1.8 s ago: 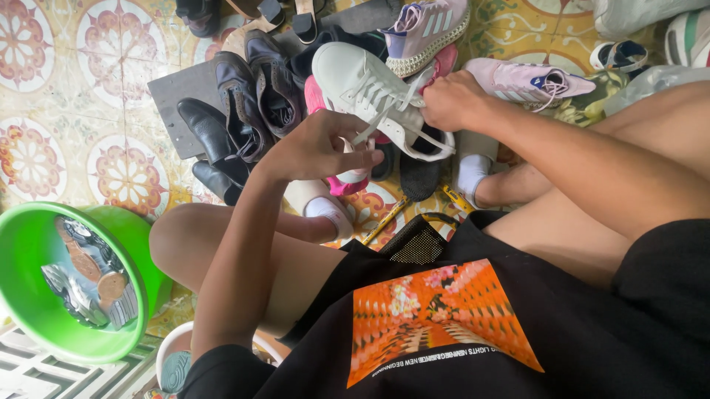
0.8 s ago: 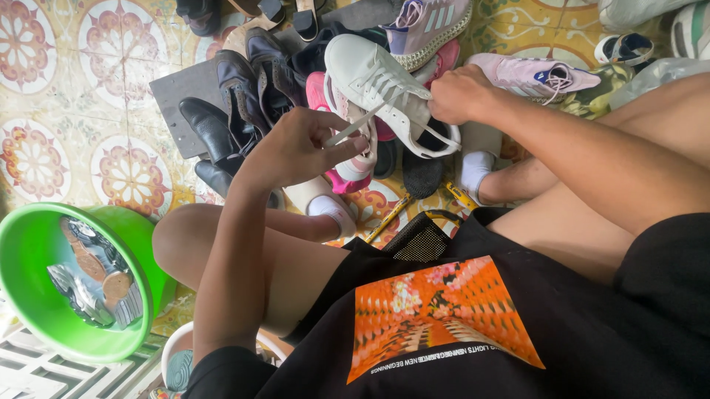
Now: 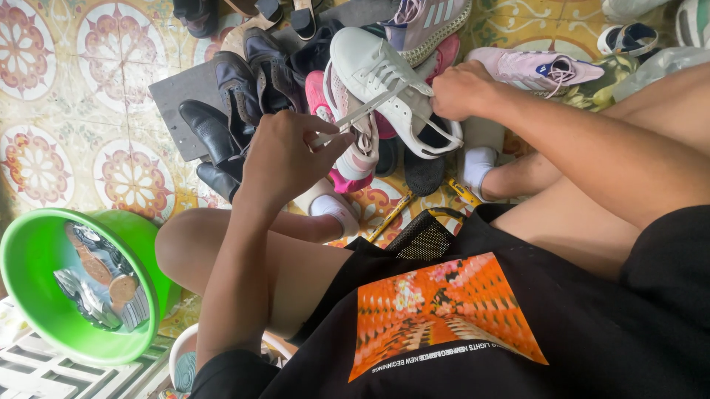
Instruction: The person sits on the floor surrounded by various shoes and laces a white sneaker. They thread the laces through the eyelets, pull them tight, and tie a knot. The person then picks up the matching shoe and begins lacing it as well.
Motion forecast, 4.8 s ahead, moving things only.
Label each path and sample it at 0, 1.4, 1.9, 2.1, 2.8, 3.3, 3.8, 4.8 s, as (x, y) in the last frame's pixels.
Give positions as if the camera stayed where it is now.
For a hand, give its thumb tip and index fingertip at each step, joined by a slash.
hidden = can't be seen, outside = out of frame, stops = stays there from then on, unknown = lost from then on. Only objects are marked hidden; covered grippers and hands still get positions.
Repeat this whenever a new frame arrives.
white sneaker: (390, 86) (395, 87) (394, 88) (396, 87) (371, 90) (412, 105) (417, 93) (408, 89)
white shoelace: (368, 107) (345, 124) (332, 71) (356, 77) (373, 85) (429, 113) (436, 124) (428, 124)
left hand: (345, 138)/(334, 133) (348, 140)/(294, 124) (313, 87)/(273, 51) (365, 120)/(352, 88) (377, 99)/(364, 93) (400, 109)/(399, 107) (417, 114)/(408, 104) (403, 92)/(395, 90)
right hand: (436, 100)/(455, 98) (441, 95)/(460, 93) (424, 100)/(406, 75) (417, 94)/(406, 81) (380, 62)/(377, 64) outside/(399, 7) outside/(368, 15) (432, 157)/(438, 130)

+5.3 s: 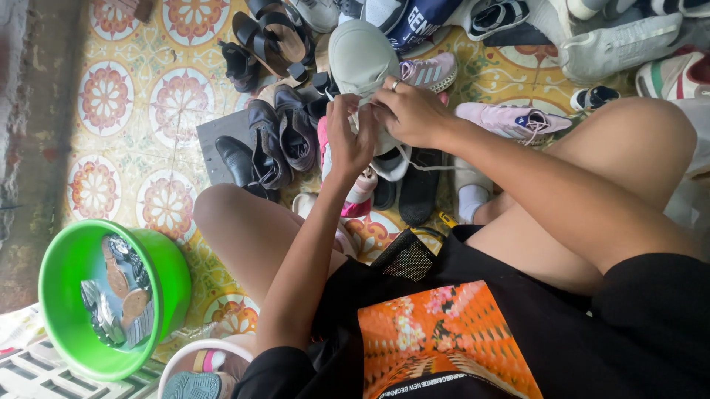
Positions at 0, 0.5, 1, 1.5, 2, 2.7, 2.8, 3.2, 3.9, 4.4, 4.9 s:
white sneaker: (369, 91) (379, 93) (379, 117) (322, 122) (304, 104) (296, 101) (299, 102) (315, 114) (318, 115) (318, 117) (334, 118)
white shoelace: (383, 124) (360, 112) (372, 88) (456, 71) (333, 101) (339, 91) (342, 91) (343, 100) (341, 112) (333, 112) (337, 119)
left hand: (365, 106)/(363, 102) (387, 140)/(362, 122) (360, 145)/(357, 129) (291, 145)/(296, 125) (278, 133)/(282, 118) (292, 137)/(297, 121) (292, 138)/(302, 122) (300, 132)/(314, 116) (300, 137)/(312, 126) (290, 124)/(299, 110) (308, 137)/(323, 123)
right hand: (380, 112)/(379, 105) (361, 82)/(375, 98) (422, 39)/(416, 64) outside (365, 100)/(362, 92) (339, 106)/(344, 90) (346, 106)/(349, 97) (355, 115)/(356, 114) (348, 135)/(356, 132) (347, 132)/(358, 140) (340, 114)/(347, 140)

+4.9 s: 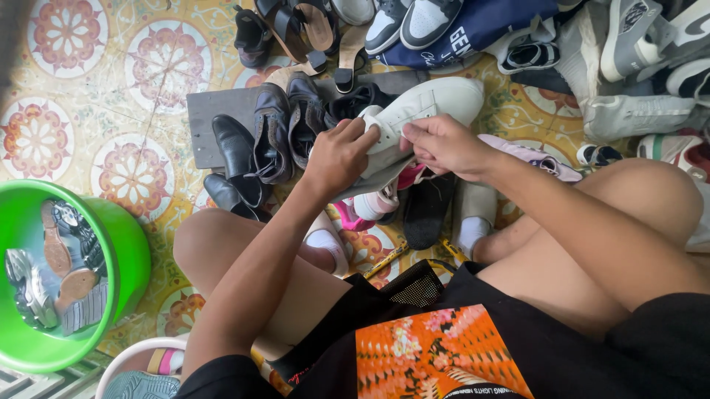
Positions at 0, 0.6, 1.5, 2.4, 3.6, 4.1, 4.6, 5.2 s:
white sneaker: (408, 127) (400, 155) (410, 156) (425, 159) (406, 159) (414, 171) (407, 161) (414, 163)
white shoelace: (402, 127) (401, 126) (370, 118) (410, 108) (428, 145) (427, 173) (421, 177) (426, 198)
left hand: (360, 138)/(380, 128) (363, 149)/(374, 129) (297, 37)/(299, 42) (411, 173)/(408, 150) (385, 173)/(404, 159) (378, 173)/(393, 163) (375, 170)/(382, 166) (387, 170)/(389, 167)
right hand: (407, 124)/(404, 151) (430, 97)/(412, 122) (446, 163)/(456, 188) (447, 99)/(442, 124) (432, 187)/(434, 172) (431, 205)/(437, 198) (425, 199)/(431, 202) (412, 207)/(434, 217)

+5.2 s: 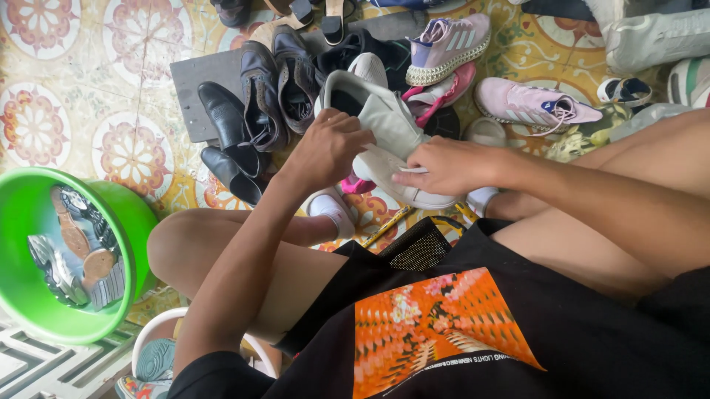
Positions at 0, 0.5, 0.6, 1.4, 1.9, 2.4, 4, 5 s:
white sneaker: (386, 139) (378, 167) (375, 167) (331, 143) (311, 129) (309, 125) (318, 150) (315, 146)
white shoelace: (413, 170) (402, 175) (405, 180) (408, 198) (418, 180) (488, 100) hidden (378, 171)
left hand: (368, 144)/(370, 140) (380, 174)/(368, 144) (384, 168)/(361, 143) (331, 126)/(315, 128) (304, 107)/(292, 108) (295, 99)/(286, 99) (325, 127)/(310, 136) (344, 132)/(329, 145)
right hand: (397, 181)/(424, 189) (407, 181)/(420, 200) (416, 170)/(426, 203) (459, 268)/(450, 264) (514, 235)/(499, 241) (686, 48)/(641, 104) unknown

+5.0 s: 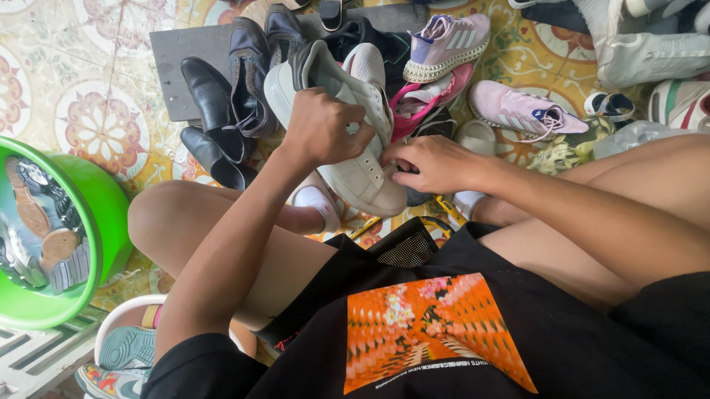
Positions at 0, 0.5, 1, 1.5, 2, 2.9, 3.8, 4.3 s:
white sneaker: (338, 133) (349, 139) (352, 126) (352, 124) (383, 140) (370, 144) (383, 136) (386, 125)
white shoelace: (386, 166) (390, 170) (393, 156) (396, 155) (439, 136) (426, 131) (437, 121) (452, 106)
left hand: (358, 123)/(342, 135) (345, 127)/(332, 134) (341, 113)/(327, 127) (336, 104)/(318, 119) (351, 121)/(338, 137) (372, 117)/(368, 123) (392, 139)/(382, 145) (388, 131)/(382, 139)
right hand: (395, 181)/(394, 168) (397, 178)/(406, 173) (394, 173)/(399, 171) (407, 172)/(417, 173) (453, 117)/(456, 114) (429, 115)/(428, 112) (433, 106)/(434, 101) (455, 74)/(474, 79)

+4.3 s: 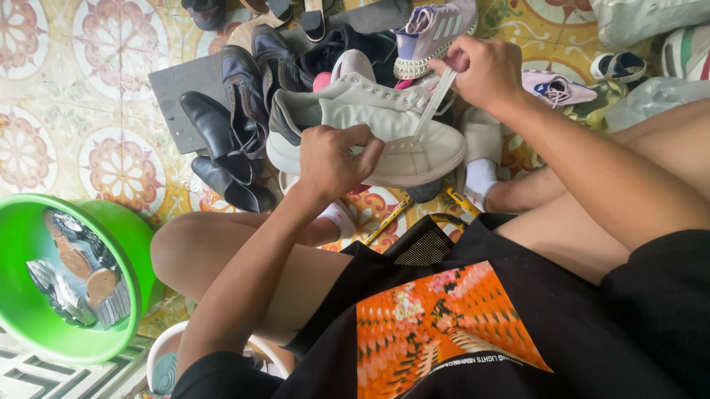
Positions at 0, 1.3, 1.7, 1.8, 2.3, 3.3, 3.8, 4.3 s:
white sneaker: (366, 133) (334, 155) (336, 159) (328, 154) (318, 149) (355, 129) (362, 131) (353, 108)
white shoelace: (438, 95) hidden hidden hidden (478, 79) (410, 90) hidden hidden
left hand: (369, 138)/(365, 147) (291, 142)/(281, 180) (293, 143)/(281, 175) (290, 139)/(280, 173) (285, 125)/(279, 148) (350, 96)/(338, 120) (355, 94)/(343, 108) (335, 63)/(335, 95)

